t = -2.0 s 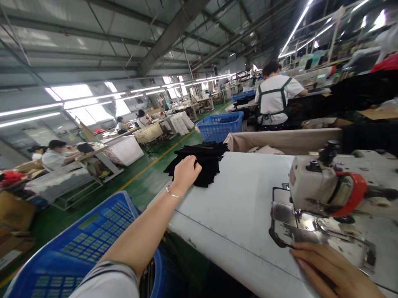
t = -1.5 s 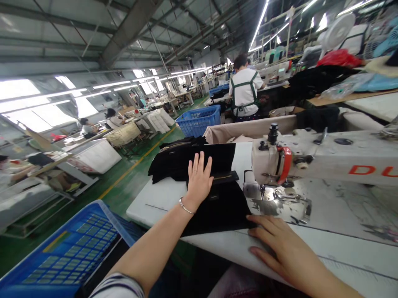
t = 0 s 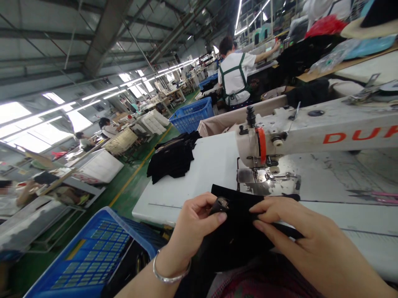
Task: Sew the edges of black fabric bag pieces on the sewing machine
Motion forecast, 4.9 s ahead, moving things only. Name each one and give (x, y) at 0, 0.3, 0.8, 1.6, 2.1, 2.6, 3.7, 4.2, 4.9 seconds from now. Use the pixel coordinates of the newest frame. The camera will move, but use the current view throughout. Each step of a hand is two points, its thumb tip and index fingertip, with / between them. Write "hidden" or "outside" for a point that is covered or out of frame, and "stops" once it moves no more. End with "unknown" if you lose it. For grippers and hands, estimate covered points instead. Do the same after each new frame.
black fabric bag piece with zipper: (236, 232) (238, 233) (240, 229) (240, 232) (237, 233) (220, 228) (229, 194) (229, 194) (229, 189)
left hand: (227, 216)/(223, 211) (230, 219)/(224, 212) (229, 220)/(228, 214) (230, 218)/(228, 209) (227, 210)/(225, 203) (235, 194)/(237, 193) (251, 185)/(259, 180) (249, 185)/(258, 180) (254, 226)/(266, 201)
right hand: (260, 223)/(259, 225) (268, 223)/(264, 227) (256, 226)/(252, 224) (253, 219)/(256, 225) (253, 216)/(259, 220) (245, 217)/(230, 211) (266, 192)/(257, 190) (266, 193)/(258, 190) (297, 198)/(272, 191)

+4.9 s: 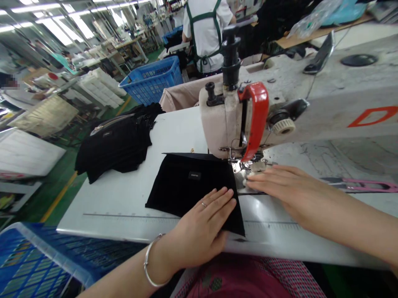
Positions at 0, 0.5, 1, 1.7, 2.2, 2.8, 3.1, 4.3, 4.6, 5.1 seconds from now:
black fabric bag piece with zipper: (196, 189) (195, 191) (196, 191) (196, 191) (195, 189) (194, 169) (194, 158) (191, 145) stops
left hand: (225, 233)/(241, 203) (212, 208)/(223, 196) (220, 221)/(237, 208) (233, 236)/(244, 232) (235, 239)/(245, 237) (230, 203)/(236, 205) (228, 187)/(233, 187) (224, 167)/(228, 168) (223, 164)/(227, 166) (213, 161)/(221, 158)
right hand: (273, 192)/(246, 186) (250, 233)/(247, 221) (252, 235)/(238, 219) (257, 248)/(245, 245) (259, 246)/(243, 237) (248, 215)/(237, 210) (243, 196)/(235, 192) (242, 186)/(234, 177) (241, 186)/(233, 177) (249, 178)/(244, 173)

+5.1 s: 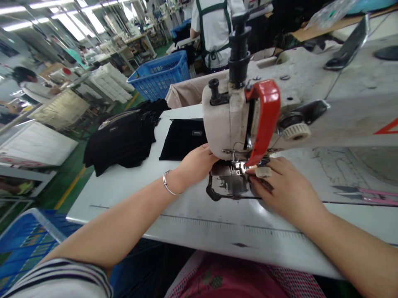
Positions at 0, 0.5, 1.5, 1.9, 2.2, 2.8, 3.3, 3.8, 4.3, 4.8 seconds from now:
black fabric bag piece with zipper: (193, 141) (191, 221) (215, 225) (216, 222) (203, 219) (205, 218) (206, 219) (206, 220) (206, 220) (206, 208)
left hand: (216, 160)/(225, 157) (221, 186)/(233, 175) (204, 183)/(204, 171) (190, 201)/(175, 176) (173, 192)/(162, 165) (224, 292)/(238, 284) outside/(245, 297) (204, 261)/(221, 243) outside/(248, 296) (237, 278)/(243, 273)
right hand: (253, 180)/(248, 174) (253, 181)/(245, 177) (244, 202)/(236, 198) (244, 196)/(246, 199) (238, 227)/(247, 222) (240, 294)/(234, 278) outside (244, 294)/outside (254, 297)/(247, 295) (264, 296)/(243, 276)

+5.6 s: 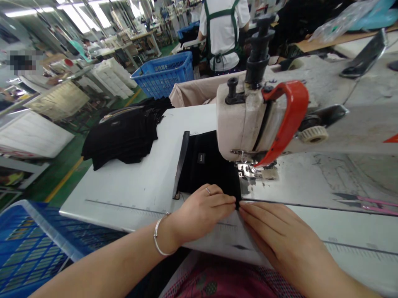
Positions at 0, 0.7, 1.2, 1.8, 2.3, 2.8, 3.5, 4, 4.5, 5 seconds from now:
black fabric bag piece with zipper: (208, 166) (206, 140) (206, 138) (186, 190) (199, 217) (199, 197) (203, 197) (207, 198) (203, 199) (201, 201)
left hand: (228, 211)/(238, 209) (229, 169)/(233, 172) (228, 164)/(232, 168) (227, 185)/(236, 179) (229, 196)/(241, 183) (235, 231)/(242, 203) (232, 249)/(238, 228) (233, 238)/(244, 230) (233, 249)/(239, 221) (237, 251)/(242, 225)
right hand: (255, 229)/(239, 214) (247, 193)/(238, 184) (246, 191)/(238, 184) (257, 184)/(255, 180) (252, 193)/(246, 193) (264, 232)/(265, 245) (269, 245)/(275, 259) unknown

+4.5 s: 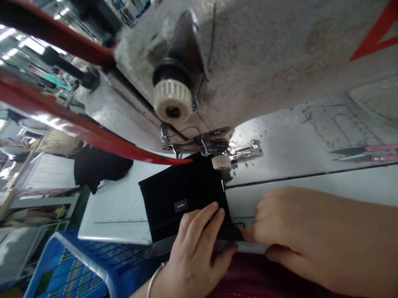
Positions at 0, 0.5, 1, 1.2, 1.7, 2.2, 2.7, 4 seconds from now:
black fabric bag piece with zipper: (183, 200) (183, 202) (178, 197) (180, 186) (178, 160) (175, 143) (175, 152) (175, 149)
left hand: (226, 242)/(223, 215) (229, 244)/(229, 216) (232, 241)/(233, 212) (229, 225)/(227, 198) (219, 187)/(222, 170) (208, 173)/(214, 164) (213, 174)/(214, 164) (212, 161)/(216, 162)

